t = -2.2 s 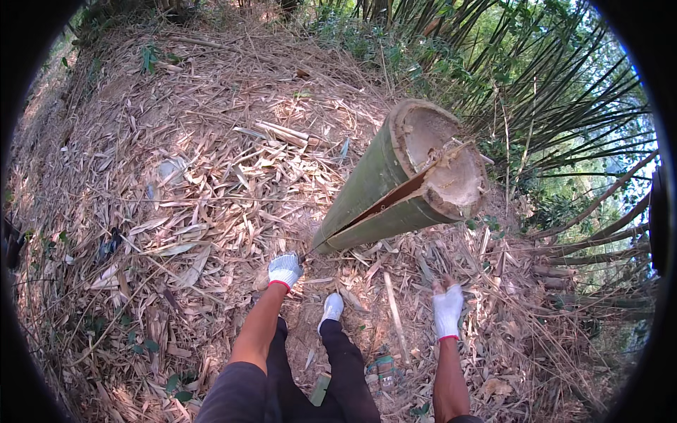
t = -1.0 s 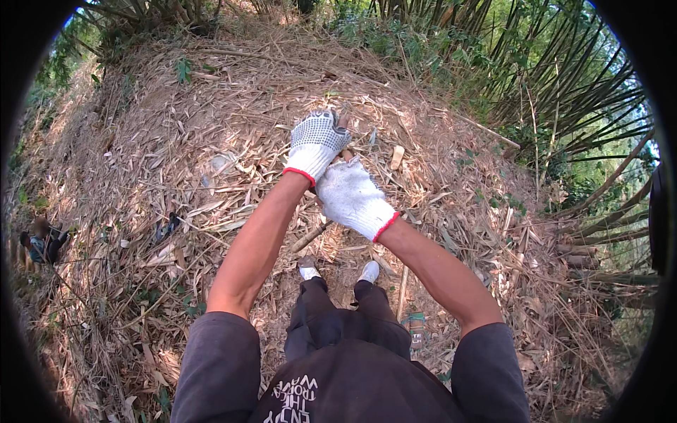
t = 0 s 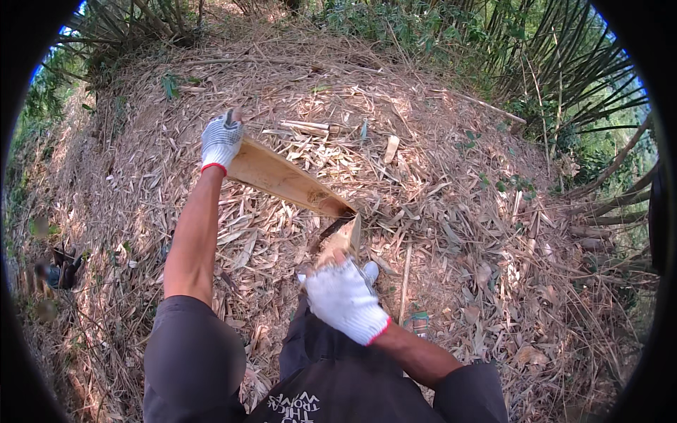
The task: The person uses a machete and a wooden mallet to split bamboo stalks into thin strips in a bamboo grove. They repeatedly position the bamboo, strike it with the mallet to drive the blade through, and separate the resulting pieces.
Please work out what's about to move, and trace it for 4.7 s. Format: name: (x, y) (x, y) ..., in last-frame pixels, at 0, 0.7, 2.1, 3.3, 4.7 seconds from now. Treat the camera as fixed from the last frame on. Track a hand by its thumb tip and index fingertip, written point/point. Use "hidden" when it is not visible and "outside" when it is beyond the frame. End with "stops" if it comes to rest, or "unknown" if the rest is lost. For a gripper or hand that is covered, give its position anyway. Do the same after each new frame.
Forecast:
wide split bamboo half: (286, 180) (281, 186) (313, 230) (298, 217) (324, 188)
narrow split bamboo half: (341, 249) (422, 266) (424, 263) (478, 257) (432, 276)
left hand: (240, 107)/(235, 121) (215, 120)/(212, 121) (298, 226)/(271, 190) (254, 189)/(231, 172) (292, 135)/(261, 124)
right hand: (316, 289)/(318, 280) (464, 303)/(492, 285) (470, 307)/(479, 303) (537, 296)/(559, 280) (490, 311)/(500, 309)

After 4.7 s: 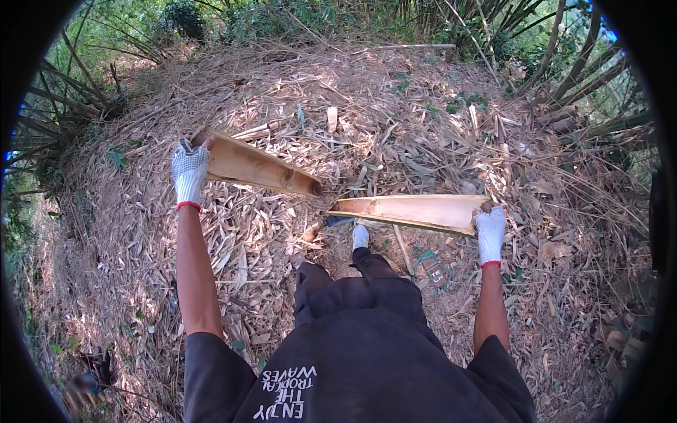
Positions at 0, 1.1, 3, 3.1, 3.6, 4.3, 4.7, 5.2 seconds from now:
wide split bamboo half: (260, 169) (240, 201) (260, 175) (262, 174) (272, 167) (264, 198) (238, 221) (224, 210)
narrow split bamboo half: (413, 211) (417, 209) (482, 278) (480, 279) (446, 257) stops
machete with wooden handle: (331, 222) (331, 222) (331, 222) (331, 222) (331, 222) (331, 222) (341, 223) (362, 222)
left hand: (212, 138)/(188, 144) (172, 201)/(155, 207) (191, 150)/(170, 139) (193, 147)/(173, 135) (204, 136)/(184, 121) (231, 241)/(211, 231) (242, 286)/(229, 284) (177, 231)/(158, 210)
right hand: (475, 211)/(485, 206) (488, 206)/(493, 204) (514, 333)/(517, 335) (511, 337)/(513, 338) (516, 369)/(511, 369) (322, 237)/(323, 241) (312, 230)/(317, 235) (358, 230)/(359, 233)

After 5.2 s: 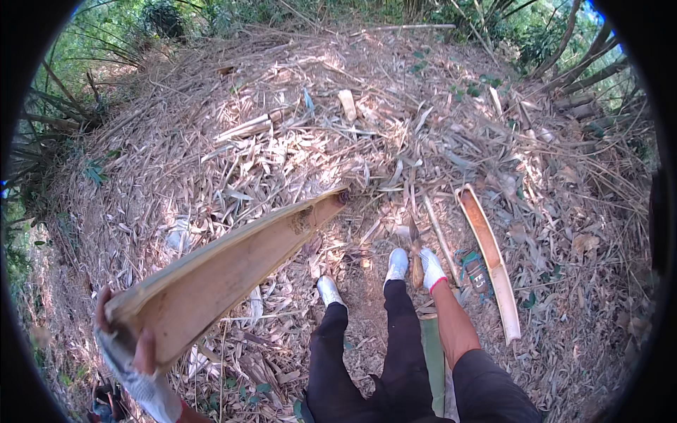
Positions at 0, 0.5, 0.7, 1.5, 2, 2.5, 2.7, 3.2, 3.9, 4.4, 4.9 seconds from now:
wide split bamboo half: (233, 264) (297, 238) (284, 260) (249, 298) (272, 245) (274, 218) (285, 211) (331, 229) (321, 235) (309, 282) (316, 287)
machete with wooden handle: (414, 235) (476, 216) (470, 214) (458, 224) (463, 230) (458, 247) (467, 256) (408, 204) (296, 191) (285, 204) (294, 228)
left hand: (156, 321)/(114, 281) (228, 207)/(156, 157) (228, 239)/(148, 213) (223, 294)/(142, 288) (241, 250)/(179, 242) (208, 211)/(178, 202) (211, 194)/(167, 191) (291, 241)/(229, 210) (294, 272)/(242, 227) (227, 293)/(233, 271) (249, 302)/(254, 275)
right hand: (413, 248)/(414, 250) (481, 296)/(486, 292) (479, 315)/(488, 307) (459, 340)/(471, 328) (461, 342)/(475, 334) (457, 354)/(470, 343) (461, 367)/(474, 352) (438, 382)/(465, 347) (384, 378)/(405, 339) (368, 379)/(393, 338) (380, 388)/(397, 356)

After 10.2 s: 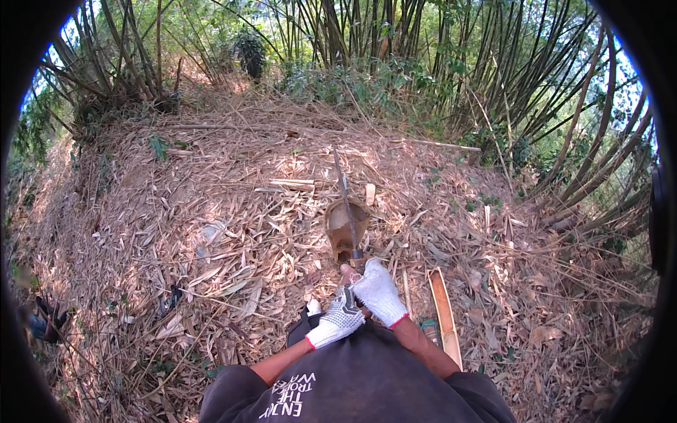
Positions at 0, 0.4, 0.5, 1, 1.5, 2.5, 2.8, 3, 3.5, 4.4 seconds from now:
wide split bamboo half: (345, 228) (340, 228) (338, 228) (345, 230) (350, 226) (340, 214) (342, 217) (345, 219) (349, 226) (350, 231)
machete with wooden handle: (347, 211) (340, 214) (339, 216) (356, 220) (356, 217) (345, 204) (349, 208) (351, 208) (355, 218) (356, 222)
left hand: (367, 308)/(359, 283) (364, 303)/(352, 282) (364, 301)/(345, 279) (372, 298)/(355, 282) (368, 294)/(352, 278) (352, 273)/(329, 249) (359, 276)/(336, 254) (360, 280)/(337, 258) (362, 291)/(339, 266) (359, 293)/(341, 268)
right hand: (344, 270)/(363, 267) (344, 274)/(356, 265) (356, 263)/(367, 250) (364, 235)/(374, 206) (364, 234)/(380, 203) (352, 216)/(363, 185) (351, 221)/(368, 194) (354, 224)/(370, 197) (357, 233)/(372, 214) (362, 235)/(373, 214)

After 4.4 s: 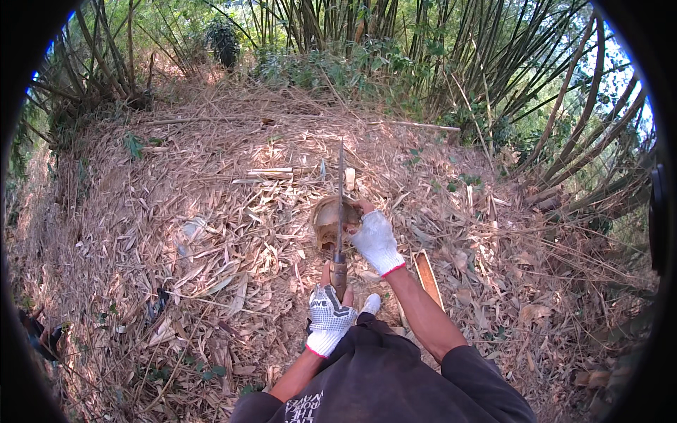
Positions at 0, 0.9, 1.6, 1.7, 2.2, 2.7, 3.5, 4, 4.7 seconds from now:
machete with wooden handle: (340, 216) (343, 211) (347, 210) (348, 210) (349, 212) (354, 214) stops
left hand: (348, 289)/(327, 264) (351, 288)/(328, 261) (356, 287)/(330, 259) (355, 287)/(330, 259) (354, 288)/(331, 260) (356, 292)/(333, 262) stops
right hand: (347, 228)/(356, 205) (349, 225)/(360, 202) (351, 224)/(363, 202) (351, 224)/(362, 202) (353, 226)/(362, 203) (358, 229)/(357, 202) (355, 228)/(356, 219) stops

